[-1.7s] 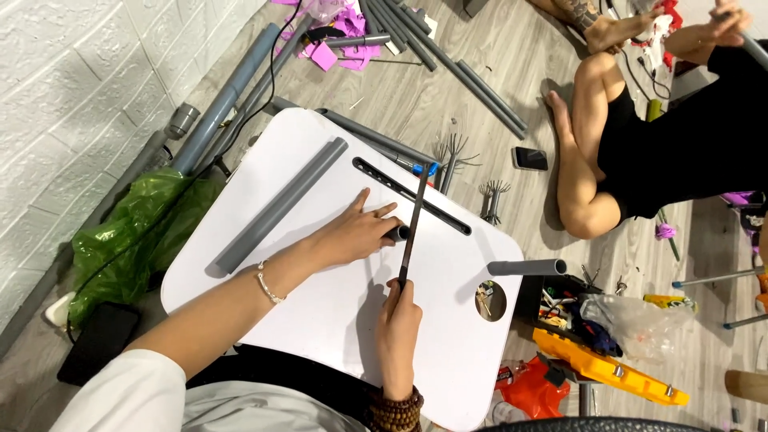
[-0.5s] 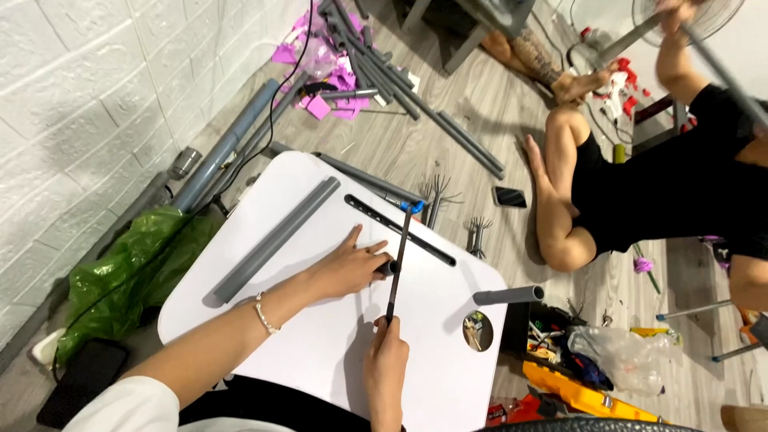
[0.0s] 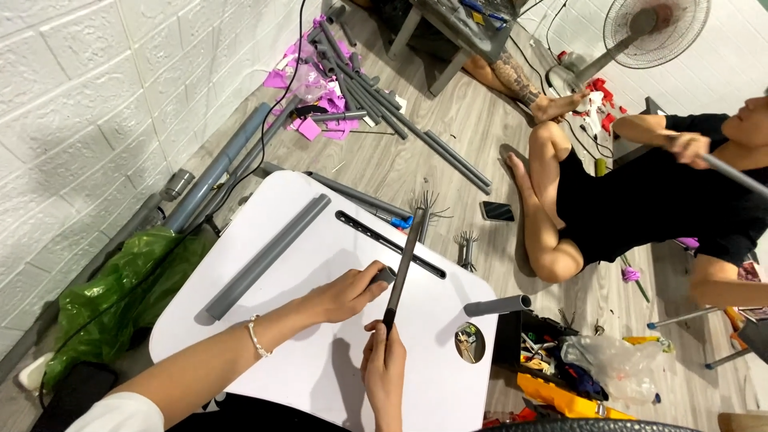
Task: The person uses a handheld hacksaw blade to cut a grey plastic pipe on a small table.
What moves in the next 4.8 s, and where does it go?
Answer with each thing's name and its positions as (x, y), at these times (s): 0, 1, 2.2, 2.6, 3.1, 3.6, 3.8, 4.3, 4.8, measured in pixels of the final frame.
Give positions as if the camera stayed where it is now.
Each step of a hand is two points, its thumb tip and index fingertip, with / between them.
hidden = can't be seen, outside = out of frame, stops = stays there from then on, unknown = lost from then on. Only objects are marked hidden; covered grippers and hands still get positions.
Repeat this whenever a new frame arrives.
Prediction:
hacksaw blade with black taped handle: (403, 268) (416, 290) (414, 286) (411, 290) (402, 294) (402, 293) (396, 297) (388, 298) (390, 306)
short grey plastic pipe: (382, 277) (385, 303) (381, 306) (380, 307) (375, 302) (371, 309) (369, 303) (363, 304) (369, 302)
left hand: (386, 283)/(381, 284) (391, 311)/(385, 304) (389, 313)/(389, 302) (388, 317)/(382, 301) (385, 307)/(382, 294) (384, 315)/(380, 306) (382, 308)/(378, 294) (375, 310)/(372, 302) (381, 306)/(377, 293)
right hand: (381, 323)/(365, 333) (378, 349)/(359, 361) (384, 356)/(375, 347) (380, 357)/(365, 360) (372, 362)/(356, 370) (376, 357)/(359, 364) (369, 359)/(350, 369) (358, 362)/(344, 370) (362, 368)/(347, 376)

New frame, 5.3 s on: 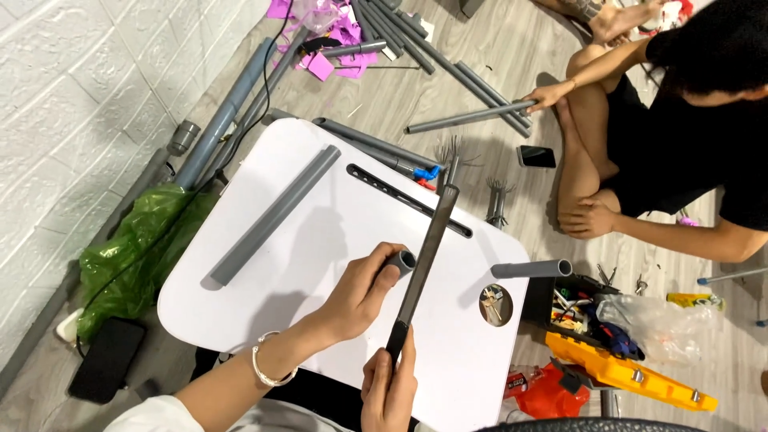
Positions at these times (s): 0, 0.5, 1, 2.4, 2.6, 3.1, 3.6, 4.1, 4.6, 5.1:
hacksaw blade with black taped handle: (422, 270) (436, 258) (422, 263) (402, 263) (411, 260) (422, 245) (424, 257) (400, 263) (388, 262) (380, 270)
short grey plastic pipe: (397, 264) (401, 275) (393, 272) (380, 255) (387, 265) (391, 271) (389, 284) (384, 264) (377, 252) (367, 248)
left hand: (397, 267)/(409, 264) (403, 280)/(412, 267) (390, 278)/(401, 275) (384, 259)/(388, 267) (386, 270)/(392, 275) (391, 274)/(391, 266) (393, 291)/(394, 288) (388, 269)/(388, 270) (381, 258)/(381, 263) (367, 254)/(373, 250)
right hand: (387, 354)/(406, 321) (400, 344)/(417, 312) (383, 349)/(407, 316) (378, 348)/(404, 310) (382, 344)/(410, 315) (390, 331)/(418, 300) (389, 328)/(415, 293) (372, 340)/(397, 303) (363, 339)/(386, 303) (358, 347)/(383, 311)

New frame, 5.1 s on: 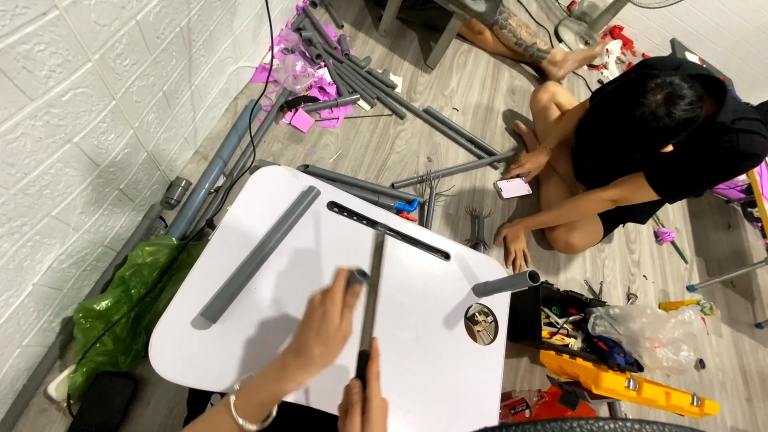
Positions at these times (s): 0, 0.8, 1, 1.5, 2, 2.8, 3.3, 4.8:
hacksaw blade with black taped handle: (372, 302) (383, 302) (373, 305) (365, 311) (392, 295) (382, 301) (392, 300) (377, 308)
short grey plastic pipe: (355, 280) (364, 302) (355, 298) (349, 275) (369, 300) (363, 290) (370, 313) (360, 311)
left hand: (355, 284)/(362, 281) (363, 304)/(363, 308) (357, 302)/(359, 305) (351, 280)/(352, 285) (369, 302)/(373, 306) (365, 293)/(365, 294) (375, 316)/(372, 320) (362, 314)/(362, 313)
right hand: (356, 382)/(378, 343) (366, 376)/(385, 341) (359, 381)/(376, 343) (355, 391)/(371, 354) (370, 379)/(393, 340) (363, 379)/(345, 387) (372, 372)/(354, 382) (360, 375)/(344, 388)

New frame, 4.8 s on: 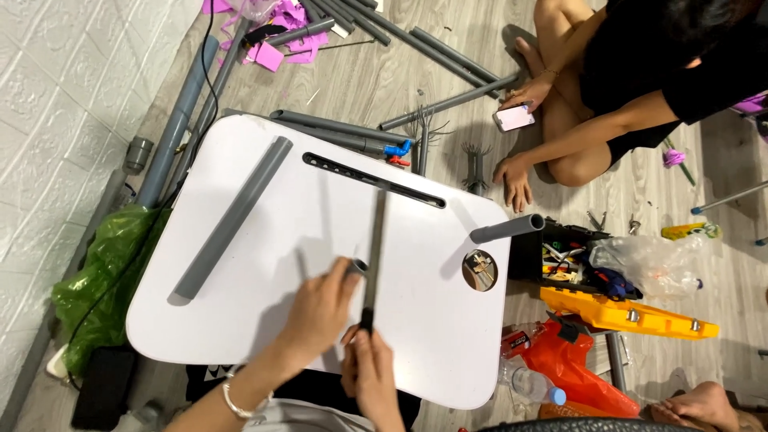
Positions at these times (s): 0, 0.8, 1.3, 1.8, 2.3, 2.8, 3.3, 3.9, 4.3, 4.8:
hacksaw blade with black taped handle: (374, 262) (378, 276) (390, 261) (391, 268) (390, 268) (368, 283) (405, 261) (364, 256) (383, 254) (374, 259)
short grey plastic pipe: (354, 269) (352, 266) (363, 287) (363, 284) (361, 286) (349, 262) (374, 284) (347, 279) (364, 283) (351, 267)
left hand: (357, 273)/(357, 270) (353, 270)/(353, 269) (367, 287)/(366, 284) (352, 269)/(361, 288) (346, 269)/(361, 283) (337, 249)/(353, 274) (374, 284)/(377, 294) (360, 286)/(360, 285) (373, 287)/(373, 296) (342, 261)/(351, 284)
right hand: (361, 332)/(345, 344) (360, 356)/(346, 367) (372, 339)/(357, 351) (365, 346)/(350, 359) (360, 344)/(346, 359) (345, 356)/(336, 373) (374, 336)/(359, 353) (382, 338)/(372, 327) (375, 341)/(364, 332) (368, 348)/(358, 341)

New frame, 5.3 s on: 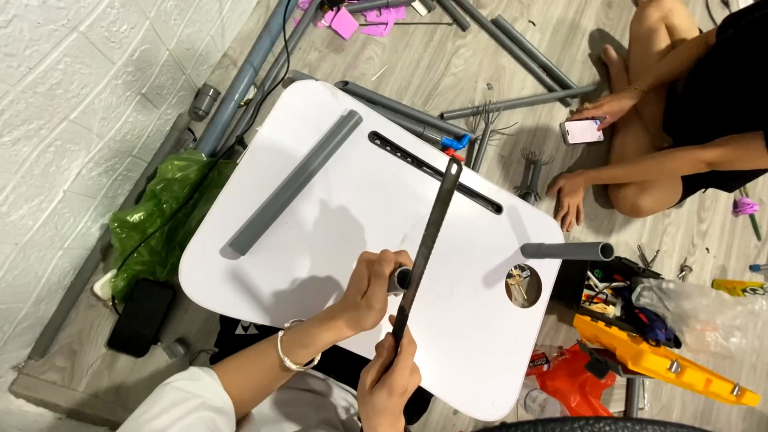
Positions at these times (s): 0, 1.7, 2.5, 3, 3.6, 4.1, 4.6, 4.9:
hacksaw blade with black taped handle: (426, 250) (427, 219) (633, 23) hidden (329, 190) hidden hidden (467, 170)
short grey plastic pipe: (398, 280) (403, 252) (558, 66) outside (322, 166) (366, 163) (420, 161) (457, 159)
left hand: (388, 255)/(395, 295) (404, 245)/(406, 270) (625, 112)/(613, 97) outside (347, 185)/(367, 180) unknown
right hand: (389, 336)/(399, 317) (398, 305)/(416, 278) (614, 256)/(611, 227) outside (527, 299)/(523, 270) outside unknown

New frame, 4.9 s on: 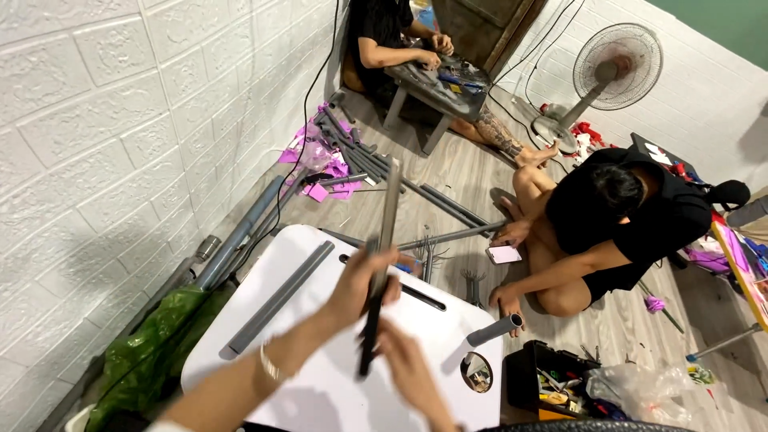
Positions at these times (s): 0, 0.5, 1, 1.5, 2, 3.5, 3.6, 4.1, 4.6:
hacksaw blade with black taped handle: (382, 264) (379, 318) (397, 331) (388, 324) (383, 323) (370, 337) (393, 319) (369, 337) (376, 336)
short grey plastic pipe: (374, 258) (351, 316) (354, 317) (365, 321) (364, 322) (355, 312) (369, 332) (352, 315) (363, 333)
left hand: (388, 249)/(399, 260) (368, 315)/(360, 331) (362, 314)/(365, 321) (379, 329)/(376, 322) (378, 323)/(372, 322) (359, 315)/(363, 330) (365, 324)/(367, 337) (358, 321)/(363, 329) (367, 329)/(369, 341)
right hand: (385, 334)/(372, 320) (370, 387)/(358, 390) (388, 406)/(384, 386) (377, 404)/(384, 380) (375, 398)/(378, 374) (373, 393)/(361, 398) (372, 392)/(360, 397) (357, 408)/(347, 418) (363, 404)/(350, 416)

